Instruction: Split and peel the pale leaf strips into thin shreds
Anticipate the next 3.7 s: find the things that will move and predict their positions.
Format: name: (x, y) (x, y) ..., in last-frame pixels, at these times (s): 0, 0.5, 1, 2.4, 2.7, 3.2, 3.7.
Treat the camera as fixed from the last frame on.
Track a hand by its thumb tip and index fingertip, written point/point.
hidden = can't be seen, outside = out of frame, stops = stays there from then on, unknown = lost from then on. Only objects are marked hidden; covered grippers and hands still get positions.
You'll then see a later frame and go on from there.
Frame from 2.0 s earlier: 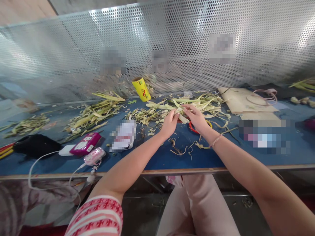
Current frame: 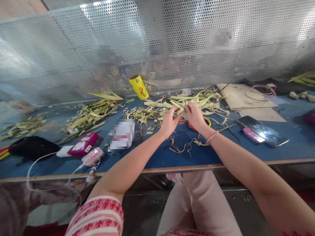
pale green leaf strip: (180, 110) (183, 110) (181, 111) (177, 109) (174, 109) (174, 110) (177, 109)
left hand: (182, 115)/(181, 110) (184, 115)/(179, 114) (179, 108)/(179, 113) unknown
right hand: (185, 106)/(189, 110) (189, 103)/(193, 108) (186, 105)/(191, 109) (183, 102)/(189, 111) (180, 105)/(184, 112) (179, 107)/(181, 115) (181, 109)/(184, 112)

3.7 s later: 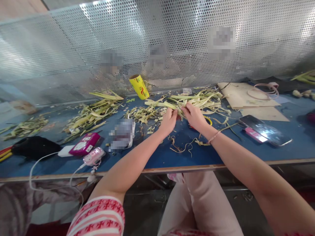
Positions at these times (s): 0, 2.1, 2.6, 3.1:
left hand: (178, 109)/(177, 112) (174, 105)/(176, 112) (173, 103)/(174, 111) (181, 107)/(180, 113)

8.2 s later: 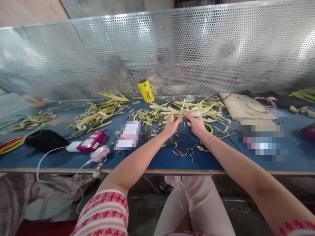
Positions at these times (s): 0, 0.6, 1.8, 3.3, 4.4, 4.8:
right hand: (184, 113)/(186, 114) (183, 119)/(181, 121) (183, 118)/(184, 121) (184, 118)/(185, 119) (183, 119)/(185, 120) (186, 117)/(183, 116)

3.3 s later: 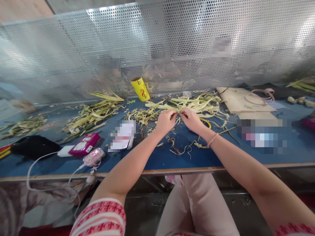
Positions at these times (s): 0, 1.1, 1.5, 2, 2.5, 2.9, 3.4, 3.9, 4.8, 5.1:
right hand: (181, 115)/(182, 116) (179, 116)/(182, 117) (182, 113)/(180, 113) (180, 119)/(177, 121) (179, 120)/(179, 123) (180, 121)/(182, 125) (181, 114)/(182, 117) (183, 112)/(182, 114) (181, 115)/(179, 116) (180, 115)/(179, 117)

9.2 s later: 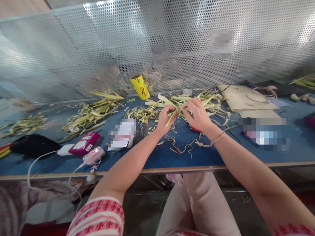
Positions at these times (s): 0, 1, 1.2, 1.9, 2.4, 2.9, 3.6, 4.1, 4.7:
left hand: (179, 112)/(175, 111) (179, 113)/(182, 114) (180, 113)/(181, 114) (179, 111)/(182, 112) (180, 109)/(177, 115) (178, 112)/(175, 116) (179, 110)/(176, 114) (178, 109)/(174, 111) (179, 109)/(178, 113)
right hand: (184, 110)/(181, 110) (181, 113)/(182, 117) (181, 112)/(182, 117) (182, 110)/(178, 110) (181, 111)/(180, 114) (181, 113)/(180, 115) (181, 113)/(181, 114) (183, 110)/(180, 111) (182, 116)/(180, 117)

